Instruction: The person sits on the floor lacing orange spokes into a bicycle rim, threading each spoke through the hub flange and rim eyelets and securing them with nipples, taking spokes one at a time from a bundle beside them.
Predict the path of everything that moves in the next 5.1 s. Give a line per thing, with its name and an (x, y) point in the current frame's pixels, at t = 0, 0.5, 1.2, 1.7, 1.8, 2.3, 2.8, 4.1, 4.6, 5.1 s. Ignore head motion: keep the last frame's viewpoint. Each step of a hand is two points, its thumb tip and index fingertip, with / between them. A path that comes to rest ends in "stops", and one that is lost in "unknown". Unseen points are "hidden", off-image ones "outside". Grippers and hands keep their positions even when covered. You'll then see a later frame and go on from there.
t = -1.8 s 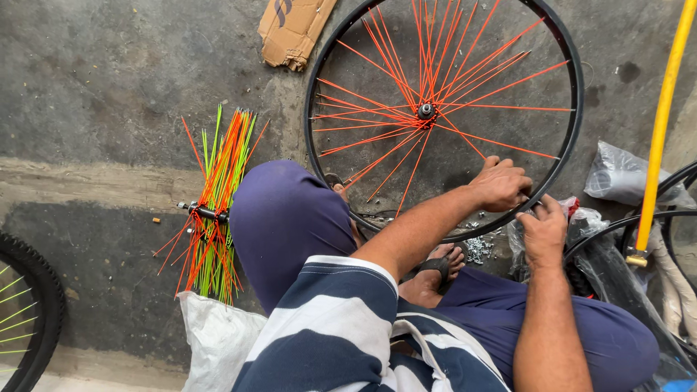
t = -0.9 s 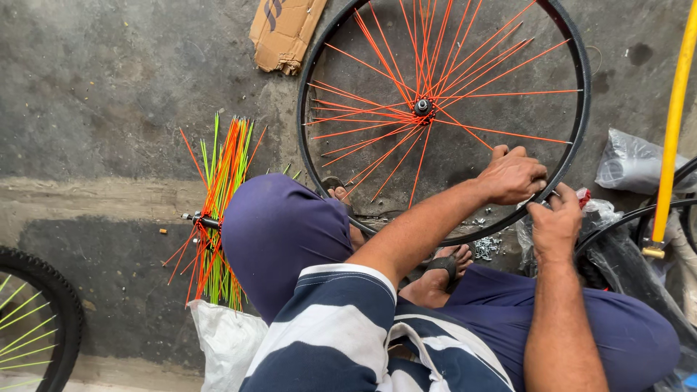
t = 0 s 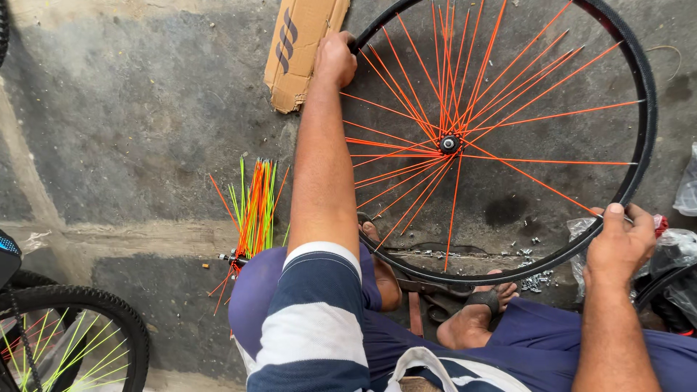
black bicycle rim with hub and orange spokes: (479, 139) (479, 141) (478, 141) (478, 139) (478, 139) (461, 142) (472, 155) (469, 154) (463, 150) (466, 146)
left hand: (349, 53)/(356, 40) (353, 60)/(347, 41) (350, 58)/(348, 42) (380, 22)/(386, 6) (380, 22)/(384, 6) (494, 37)/(498, 29) (582, 215)/(579, 206) (596, 166)/(598, 145) (471, 191)/(440, 173) (518, 200)/(509, 189)
right hand: (614, 209)/(622, 202) (606, 208)/(623, 203) (603, 209)/(619, 204) (598, 209)/(615, 204) (596, 208)/(613, 205) (646, 215)/(607, 204) (665, 216)/(604, 200) (637, 199)/(593, 196) (577, 199)/(581, 203) (574, 206)/(598, 203)

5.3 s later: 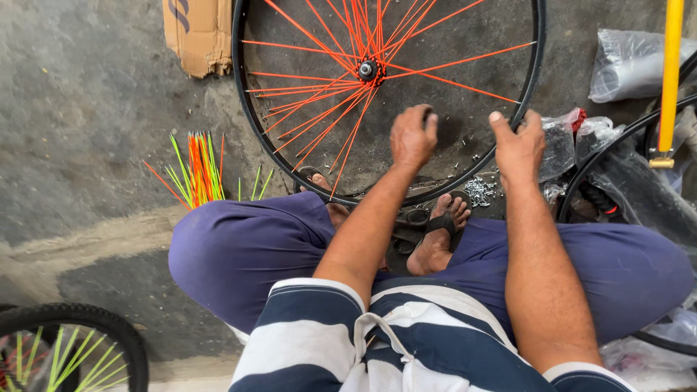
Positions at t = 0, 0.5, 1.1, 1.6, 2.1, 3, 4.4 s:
black bicycle rim with hub and orange spokes: (383, 65) (376, 95) (376, 95) (376, 95) (377, 72) (379, 67) (376, 60)
orange spoke: hidden hidden hidden (354, 118) (398, 131) stops
left hand: (432, 116)/(427, 109) (418, 134)/(416, 127) (364, 141)/(351, 129) (347, 134)/(340, 121) (407, 130)/(408, 133) (355, 84)/(358, 86) (435, 150)/(434, 140)
right hand: (493, 120)/(512, 116) (451, 188)/(456, 190) (457, 200)/(455, 180) (433, 166)/(434, 166) (408, 165)/(411, 166) (407, 174)/(415, 173) (411, 180)/(412, 181)

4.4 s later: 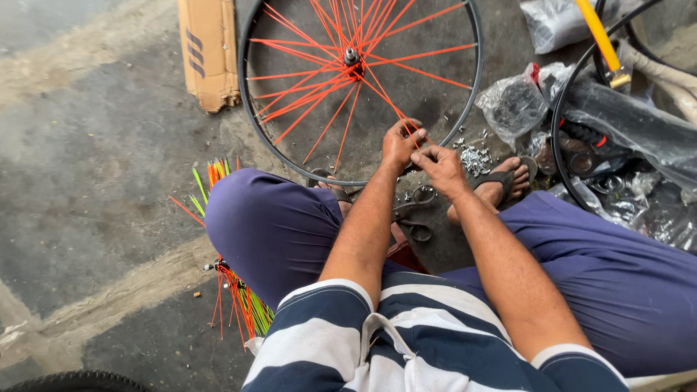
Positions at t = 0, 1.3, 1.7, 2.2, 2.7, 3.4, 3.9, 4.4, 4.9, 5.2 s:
black bicycle rim with hub and orange spokes: (357, 61) (359, 58) (355, 60) (359, 73) (360, 78) (360, 77) (359, 77) (359, 75) (357, 72) (357, 70)
orange spoke: (388, 102) (388, 97) (397, 101) (410, 101) (410, 103) (408, 103) (406, 103) stops
left hand: (427, 127)/(424, 119) (432, 118)/(425, 110) (446, 126)/(441, 127) (454, 124)/(449, 128) (454, 126)/(449, 130) (453, 126)/(448, 131) (452, 126)/(448, 132) (453, 126)/(455, 133) (451, 126)/(453, 137) (456, 129)/(456, 133)
right hand: (413, 155)/(415, 159) (429, 151)/(430, 156) (455, 139)/(457, 137) (469, 141)/(478, 134) (465, 141)/(478, 132) (460, 139)/(473, 130) (462, 136)/(465, 129) stops

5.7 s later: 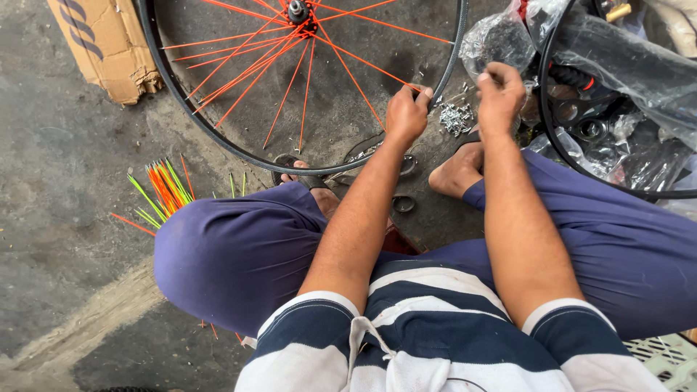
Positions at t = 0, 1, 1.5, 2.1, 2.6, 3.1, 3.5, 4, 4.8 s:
black bicycle rim with hub and orange spokes: (303, 22) (312, 13) (311, 17) (305, 18) (305, 18) (307, 24) (315, 25) (321, 42) (321, 44)
orange spoke: (353, 81) (353, 81) (353, 81) (353, 81) (353, 81) (360, 69) (371, 50) (382, 56) (380, 58)
orange spoke: (367, 64) (366, 62) (364, 62) (364, 63) (367, 63) (376, 48) stops
left hand: (430, 90)/(423, 94) (424, 90)/(419, 90) (423, 89)/(416, 91) (423, 90)/(417, 93) (426, 88)/(416, 96) (400, 107)/(389, 103) (420, 93)/(410, 91) stops
right hand: (476, 70)/(483, 57) (441, 114)/(443, 104) (460, 97)/(463, 91) (434, 101)/(435, 99) (423, 105)/(420, 97) (435, 74)/(433, 66) (437, 107)/(437, 99) (439, 110)/(443, 104) (431, 113)/(443, 108)

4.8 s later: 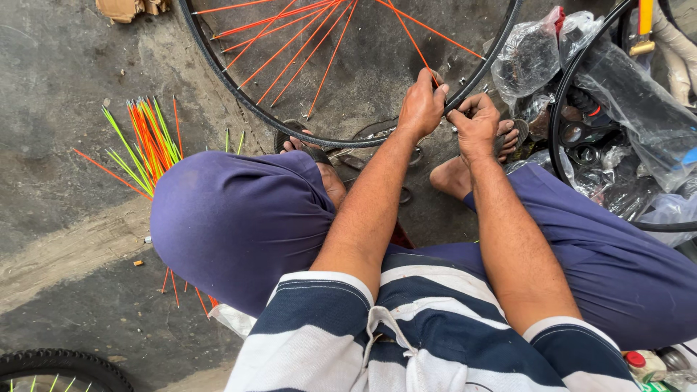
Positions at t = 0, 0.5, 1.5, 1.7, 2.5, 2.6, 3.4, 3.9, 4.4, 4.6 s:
black bicycle rim with hub and orange spokes: (351, 9) outside outside outside outside outside outside outside outside outside
orange spoke: (412, 39) (410, 34) (400, 15) (399, 14) (401, 15) (401, 15) (422, 19) stops
handful of silver spoke nipples: (455, 118) (455, 112) (455, 101) hidden hidden hidden hidden hidden hidden hidden
left hand: (444, 87)/(436, 83) (441, 74)/(428, 70) (449, 87)/(457, 70) (449, 90)/(456, 71) (447, 86)/(458, 73) (447, 86)/(458, 73) (442, 40)/(450, 28) (327, 17)/(325, 16) (338, 1)/(334, 0) (376, 35)/(365, 36)
right hand: (447, 109)/(461, 106) (448, 102)/(449, 96) (457, 96)/(460, 84) (454, 98)/(454, 87) (439, 107)/(439, 102) (438, 106)/(438, 102) (440, 98)/(439, 92) (455, 75)/(456, 65) stops

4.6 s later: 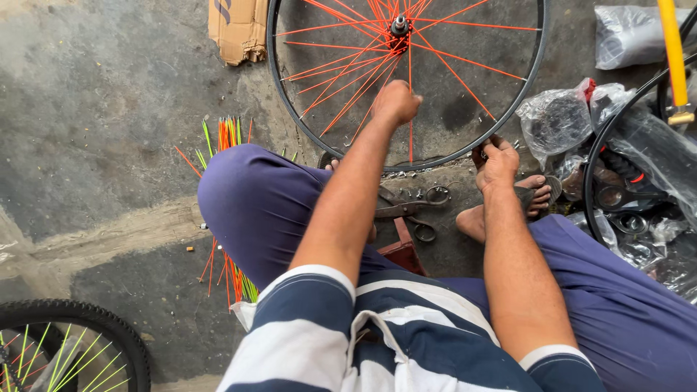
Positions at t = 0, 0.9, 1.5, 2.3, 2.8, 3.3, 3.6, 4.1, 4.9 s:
orange spoke: hidden hidden (399, 78) (408, 80) (397, 89) (401, 86) (430, 90) (417, 98) (421, 89)
left hand: (419, 93)/(410, 94) (362, 32)/(363, 29) (421, 90)/(412, 91) (445, 120)/(437, 112) (413, 116)/(409, 114) (419, 105)/(419, 106) (442, 90)/(447, 88) (437, 121)/(432, 120) (443, 107)/(440, 112)
right hand: (484, 134)/(487, 127) (478, 153)/(480, 144) (471, 141)/(472, 133) (467, 140)/(468, 133) (470, 139)/(470, 133) (469, 139)/(470, 134) (468, 139)/(468, 135) (470, 138)/(472, 131) (468, 26)/(464, 41)

